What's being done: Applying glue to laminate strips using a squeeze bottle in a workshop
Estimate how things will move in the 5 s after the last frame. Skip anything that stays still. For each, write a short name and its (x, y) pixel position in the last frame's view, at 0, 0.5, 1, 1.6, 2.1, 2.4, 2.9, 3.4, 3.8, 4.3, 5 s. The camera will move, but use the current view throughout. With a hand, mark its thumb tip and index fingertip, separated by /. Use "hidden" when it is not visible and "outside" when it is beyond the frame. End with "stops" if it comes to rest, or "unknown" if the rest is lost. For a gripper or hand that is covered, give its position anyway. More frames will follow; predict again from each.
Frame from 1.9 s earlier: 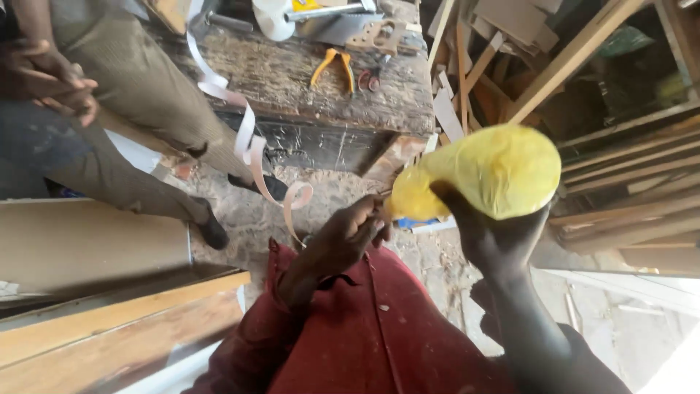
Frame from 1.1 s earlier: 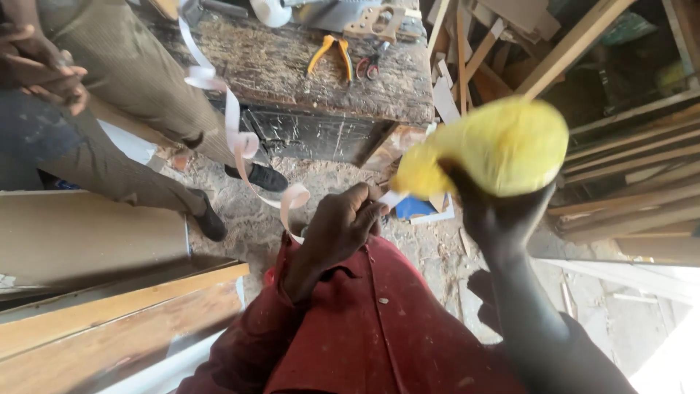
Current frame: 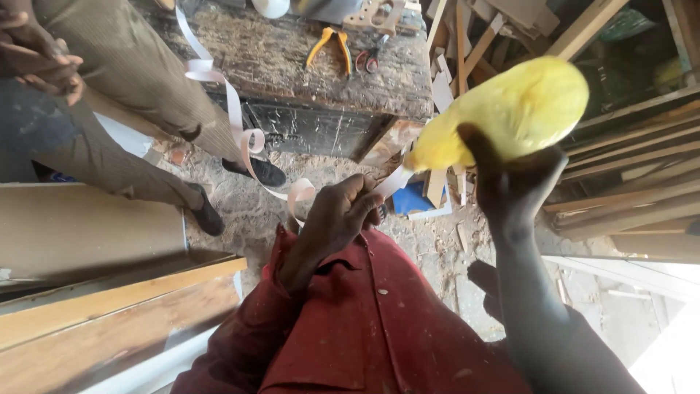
yellow plastic glue bottle: (498, 118) (495, 112) (496, 131) (513, 116) (512, 124) (429, 190) (469, 241) (529, 313) (579, 275) (622, 254) (630, 249)
long curled laminate edging strip: (301, 196) (307, 192) (308, 190) (314, 186) (319, 180) (311, 153) (390, 195) (400, 243) (495, 214) (509, 280) (518, 298)
left hand: (383, 194)/(376, 209) (377, 197)/(386, 193) (374, 194)/(375, 204) (378, 194)/(379, 180) (379, 199)/(379, 164) (395, 132)/(372, 113) (433, 90)/(409, 72) (359, 20)/(344, 4) (496, 234)/(491, 229) (507, 292)/(514, 295) (517, 313)/(515, 315)
right hand: (463, 127)/(483, 123) (442, 160)/(523, 111) (455, 145)/(542, 104) (469, 126)/(493, 118) (474, 125)/(517, 120) (442, 183)/(400, 164) (480, 236)/(469, 217) (540, 306)/(518, 298) (598, 276)/(576, 259) (572, 255)/(645, 244) (594, 252)/(649, 250)

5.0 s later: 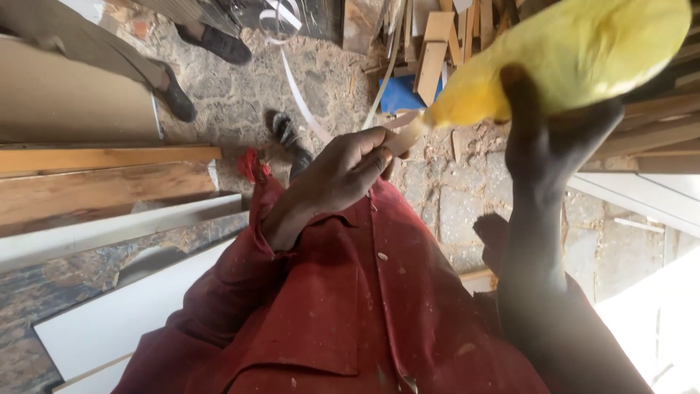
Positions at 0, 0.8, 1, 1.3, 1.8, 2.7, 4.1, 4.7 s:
yellow plastic glue bottle: (560, 59) (577, 79) (579, 73) (583, 85) (592, 108) (600, 105) (603, 95) (598, 122)
long curled laminate edging strip: (402, 138) (409, 145) (418, 150) (412, 148) (410, 153) (416, 157) (424, 169) (415, 168)
left hand: (392, 152)/(402, 165) (397, 161)/(398, 176) (405, 165)/(405, 182) (401, 164)/(407, 172) (402, 173)/(406, 180) (405, 175)/(422, 178) (412, 187)/(425, 187) (408, 183)/(405, 195)
right hand: (508, 67)/(590, 62) (520, 84)/(616, 67) (531, 73)/(607, 94) (523, 89)/(638, 53) (537, 113)/(676, 91) (562, 100)/(686, 107) (562, 91)/outside (557, 122)/outside

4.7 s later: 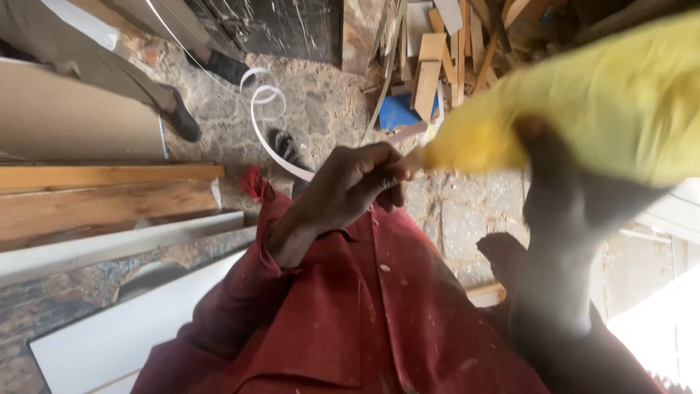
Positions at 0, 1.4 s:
yellow plastic glue bottle: (580, 109) (508, 119)
long curled laminate edging strip: (411, 160) (397, 48)
left hand: (405, 173)/(403, 188) (456, 206)/(399, 33)
right hand: (542, 112)/(692, 128) (533, 118)/(515, 89)

